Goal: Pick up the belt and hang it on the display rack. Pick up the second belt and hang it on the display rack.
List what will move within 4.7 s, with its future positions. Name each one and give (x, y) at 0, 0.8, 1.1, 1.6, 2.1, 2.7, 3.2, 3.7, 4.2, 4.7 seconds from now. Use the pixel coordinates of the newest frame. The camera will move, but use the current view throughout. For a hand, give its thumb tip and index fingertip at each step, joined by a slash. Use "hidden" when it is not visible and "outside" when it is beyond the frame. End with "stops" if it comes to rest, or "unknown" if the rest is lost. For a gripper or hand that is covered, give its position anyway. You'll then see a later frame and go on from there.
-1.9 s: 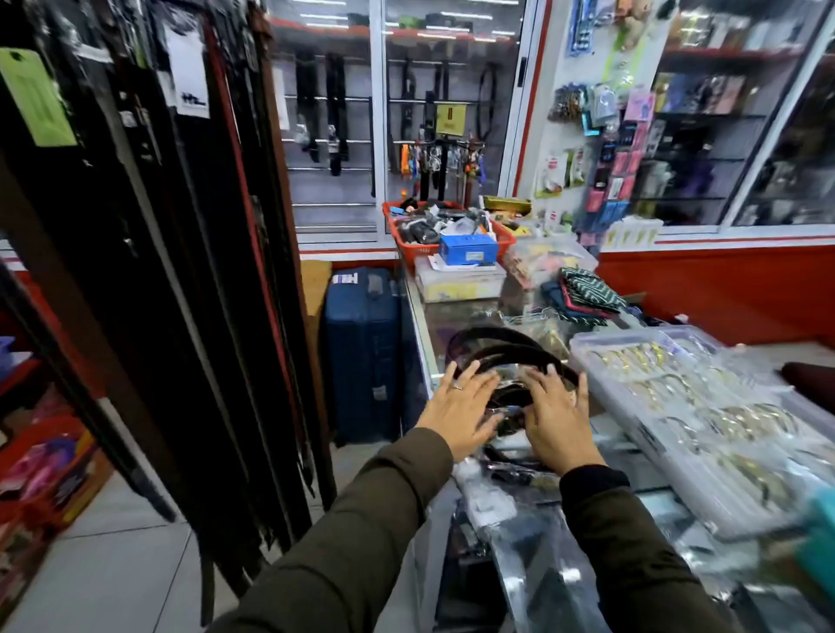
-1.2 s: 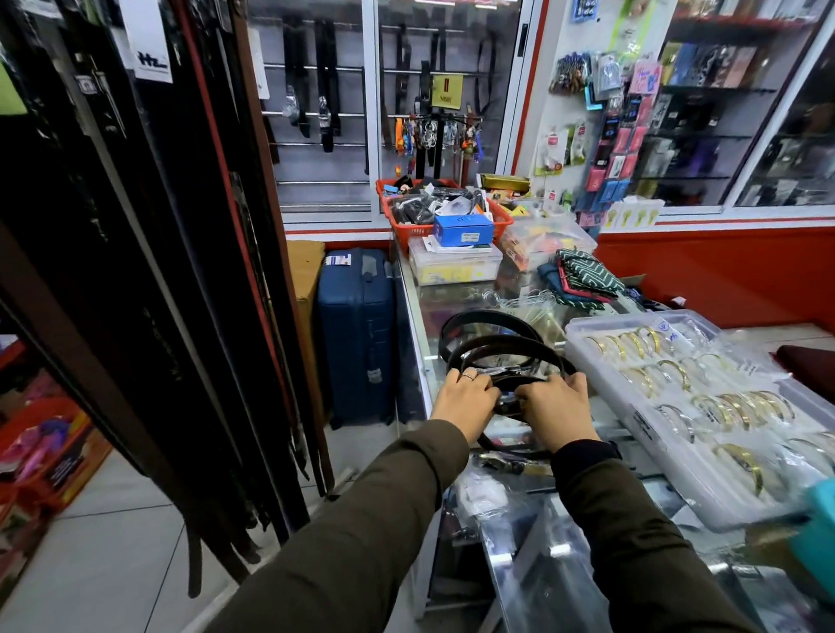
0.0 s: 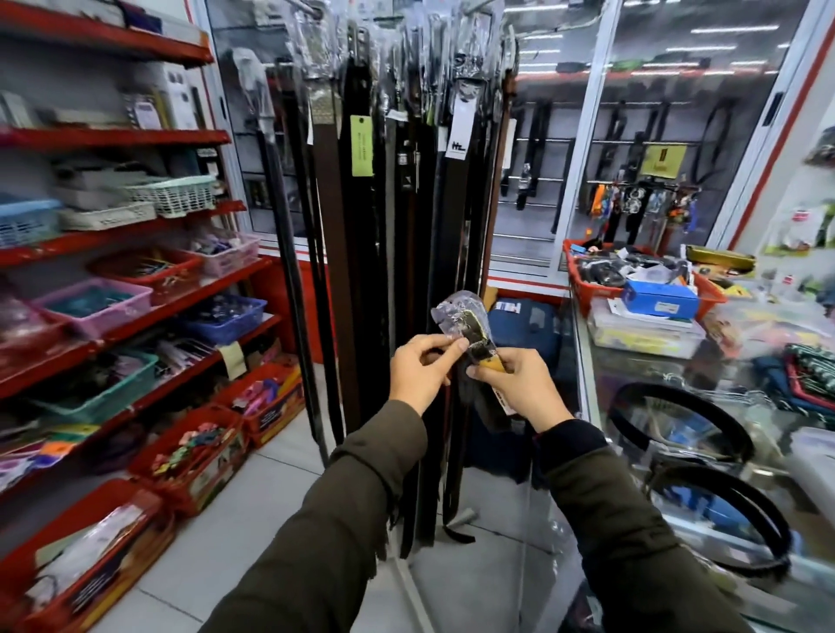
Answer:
dark leather belt with wrapped buckle and barcode tag: (489, 392) (380, 299) (273, 234) (257, 220) (244, 211) (276, 232) (389, 351) stops
left hand: (461, 344)/(457, 341) (334, 201)/(340, 192) (263, 81)/(268, 76) (251, 57)/(256, 57) (236, 35)/(239, 38) (282, 111)/(282, 90) (421, 294)/(405, 248) (578, 441)/(568, 391) (658, 551)/(675, 504) (649, 534)/(655, 512)
right hand: (464, 372)/(474, 374) (356, 195)/(361, 191) (286, 84)/(292, 81) (276, 62)/(281, 63) (265, 34)/(271, 38) (326, 123)/(315, 113) (463, 292)/(472, 252) (608, 471)/(627, 426) (672, 567)/(690, 554) (694, 568)/(675, 537)

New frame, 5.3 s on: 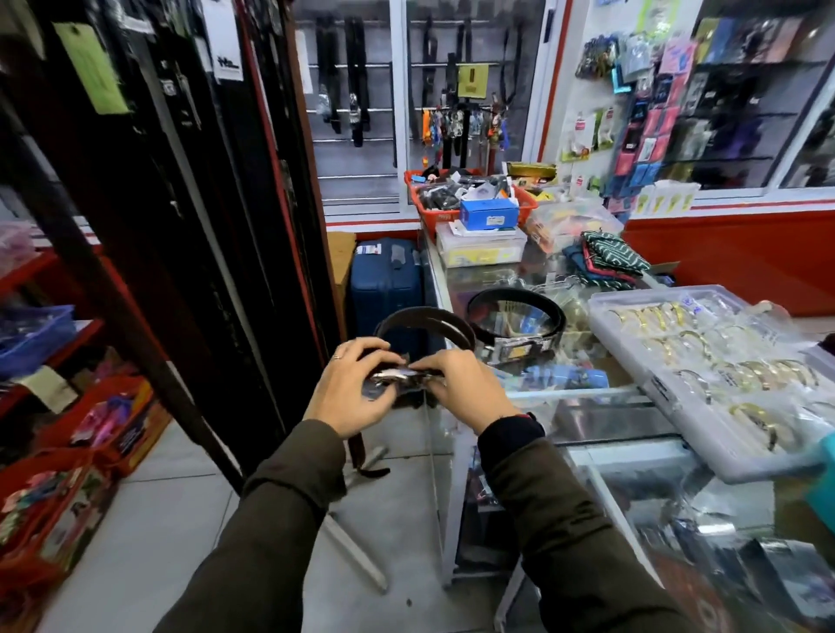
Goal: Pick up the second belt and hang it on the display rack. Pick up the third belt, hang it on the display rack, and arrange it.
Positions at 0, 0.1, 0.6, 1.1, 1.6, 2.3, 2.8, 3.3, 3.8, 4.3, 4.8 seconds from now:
dark leather belt with wrapped buckle and yellow-white tag: (423, 342) (399, 332) (285, 310) (205, 345) (81, 269) outside (86, 271) stops
left hand: (395, 383)/(400, 360) (373, 371)/(372, 339) (272, 322)/(264, 310) (148, 208)/(140, 196) outside outside outside (263, 254)/(228, 209) (423, 313)/(411, 279) (509, 348)/(504, 321) (486, 350)/(488, 337)
right hand: (430, 380)/(410, 363) (405, 371)/(388, 353) (287, 333)/(283, 305) (194, 264)/(193, 255) outside/(3, 96) outside (58, 63)/(50, 49) (295, 246)/(302, 201) (459, 318)/(462, 289) (524, 358)/(520, 338) (512, 356)/(511, 354)

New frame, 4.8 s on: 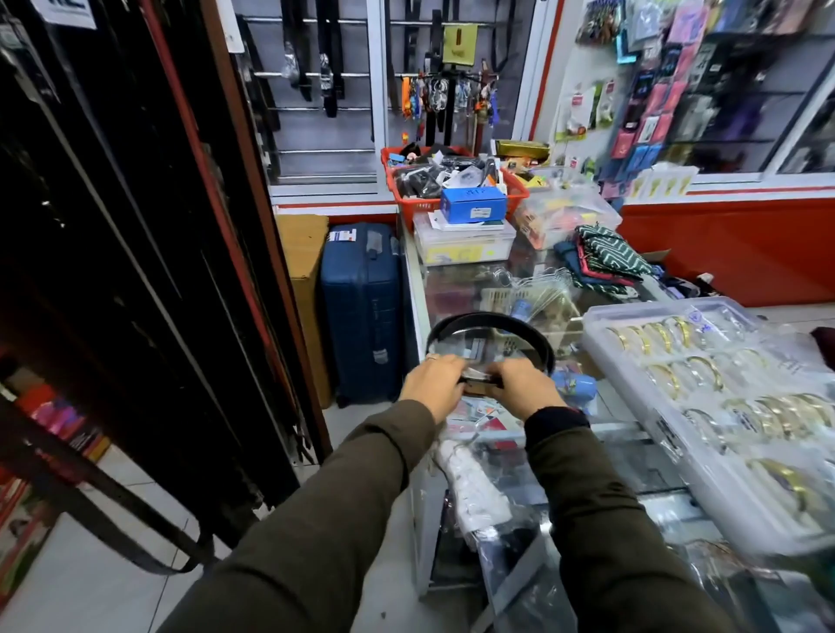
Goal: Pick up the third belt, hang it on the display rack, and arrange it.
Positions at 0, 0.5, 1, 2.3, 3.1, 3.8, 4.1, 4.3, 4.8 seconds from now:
black leather belt with wrapped silver buckle: (489, 348) (420, 350) (315, 380) outside hidden hidden hidden hidden hidden
left hand: (461, 379)/(463, 362) (392, 343)/(374, 311) (290, 301)/(285, 293) outside outside outside outside unknown
right hand: (490, 385)/(490, 381) (418, 356)/(420, 357) (307, 312)/(299, 305) outside outside outside outside outside outside

